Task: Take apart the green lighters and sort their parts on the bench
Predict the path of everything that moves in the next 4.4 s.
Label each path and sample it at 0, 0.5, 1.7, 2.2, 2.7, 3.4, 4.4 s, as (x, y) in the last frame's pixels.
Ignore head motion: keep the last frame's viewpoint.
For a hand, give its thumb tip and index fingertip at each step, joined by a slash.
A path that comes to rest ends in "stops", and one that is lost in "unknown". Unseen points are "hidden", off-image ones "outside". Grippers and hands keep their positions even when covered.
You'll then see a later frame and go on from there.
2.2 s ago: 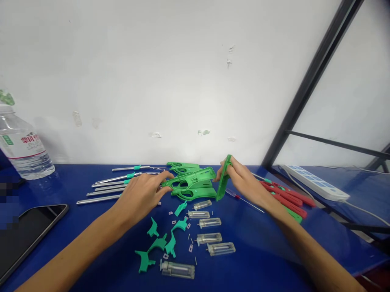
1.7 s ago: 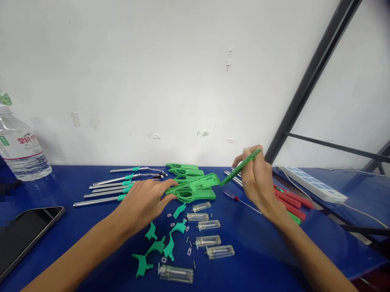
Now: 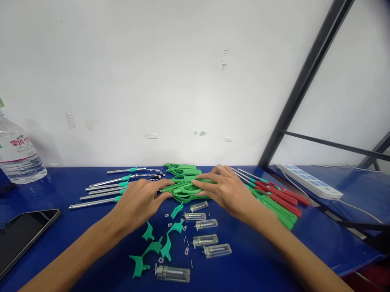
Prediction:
green lighter casing half: (189, 194) (191, 195) (191, 195) (219, 190) (225, 202) (221, 204) (219, 213)
green lighter casing half: (193, 188) (193, 191) (192, 191) (219, 188) (225, 199) (221, 202) (219, 212)
clear fuel tank: (199, 206) (199, 206) (199, 206) (199, 206) (199, 206) (196, 207) (194, 220)
clear fuel tank: (196, 216) (196, 216) (196, 216) (196, 216) (196, 216) (196, 216) (194, 227)
left hand: (171, 192)/(173, 184) (173, 193)/(175, 185) (174, 192)/(176, 183) (167, 182)/(169, 181) (169, 185)/(171, 185) (191, 220)/(201, 221) (187, 218)/(194, 216)
right hand: (200, 193)/(192, 184) (200, 205)/(195, 193) (196, 202)/(206, 193) (220, 195)/(226, 187) (233, 211)/(236, 199) (230, 214)/(230, 202) (228, 224)/(226, 210)

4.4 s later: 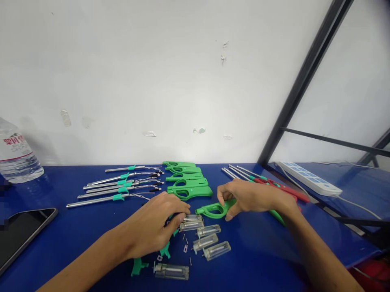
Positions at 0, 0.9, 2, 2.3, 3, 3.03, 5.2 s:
green lighter casing half: (218, 211) (192, 207) stops
green lighter casing half: (218, 209) (192, 204) stops
left hand: (185, 216)/(192, 214) (173, 190)/(174, 199) (172, 201)/(175, 201) (171, 200)/(174, 203) (170, 200)/(173, 203) (171, 201)/(173, 203) (186, 223)/(188, 225)
right hand: (227, 222)/(225, 207) (195, 216)/(195, 205) (211, 213)/(212, 203) (213, 213)/(212, 203) (211, 213)/(211, 203) (211, 213)/(210, 203) (213, 215)/(212, 221)

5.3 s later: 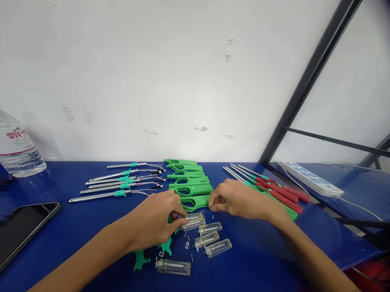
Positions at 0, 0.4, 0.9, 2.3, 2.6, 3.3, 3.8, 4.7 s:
clear fuel tank: (194, 216) (191, 221) (191, 218) (186, 230) stops
clear fuel tank: (194, 222) (195, 226) (195, 227) (192, 232) stops
green long-neck lighter: hidden (265, 199) (265, 199) (265, 199) (260, 198) (255, 197) (237, 166) (194, 178)
left hand: (189, 220)/(187, 225) (189, 225)/(189, 223) (191, 227)/(192, 233) (190, 222)/(191, 230) unknown
right hand: (216, 209)/(215, 216) (211, 213)/(210, 217) (210, 214)/(208, 220) (204, 219)/(200, 226) (214, 186)/(211, 190) (243, 187)/(244, 181) (227, 166)/(226, 162) (202, 184)/(204, 175)

